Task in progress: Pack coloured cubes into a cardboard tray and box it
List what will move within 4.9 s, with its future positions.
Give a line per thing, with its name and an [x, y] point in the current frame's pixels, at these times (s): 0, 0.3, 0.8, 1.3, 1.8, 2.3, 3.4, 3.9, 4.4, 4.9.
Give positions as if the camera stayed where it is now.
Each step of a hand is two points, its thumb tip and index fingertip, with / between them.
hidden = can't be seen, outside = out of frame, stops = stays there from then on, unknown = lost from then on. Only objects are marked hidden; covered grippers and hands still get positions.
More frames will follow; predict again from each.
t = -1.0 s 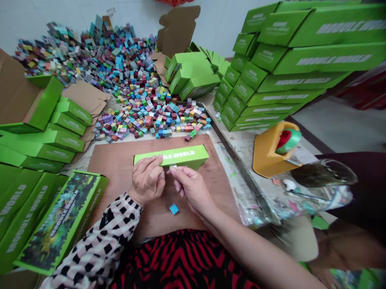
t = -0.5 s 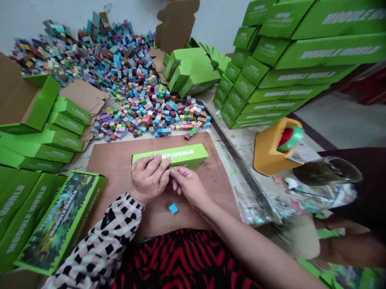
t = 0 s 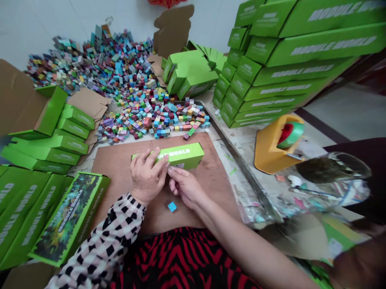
green Module World box: [169, 157] [170, 158] [168, 158] [169, 164] [173, 181] [173, 173] [46, 224] [57, 218] [40, 222] [44, 224]
small blue cube: [172, 207] [172, 207] [172, 207] [172, 207] [172, 207] [172, 207] [172, 207] [172, 207] [172, 207] [176, 182]
left hand: [166, 164]/[168, 157] [166, 165]/[166, 155] [159, 167]/[163, 150] [144, 166]/[136, 151] [140, 197]/[138, 177] [167, 190]/[168, 173] [44, 270]/[25, 267] unknown
right hand: [168, 167]/[165, 171] [181, 176]/[174, 170] [171, 166]/[163, 157] [187, 155]/[187, 141] [204, 185]/[195, 171] [169, 191]/[168, 171] [81, 200]/[82, 171] [74, 185]/[87, 167] [68, 191]/[86, 167] [171, 221]/[167, 213]

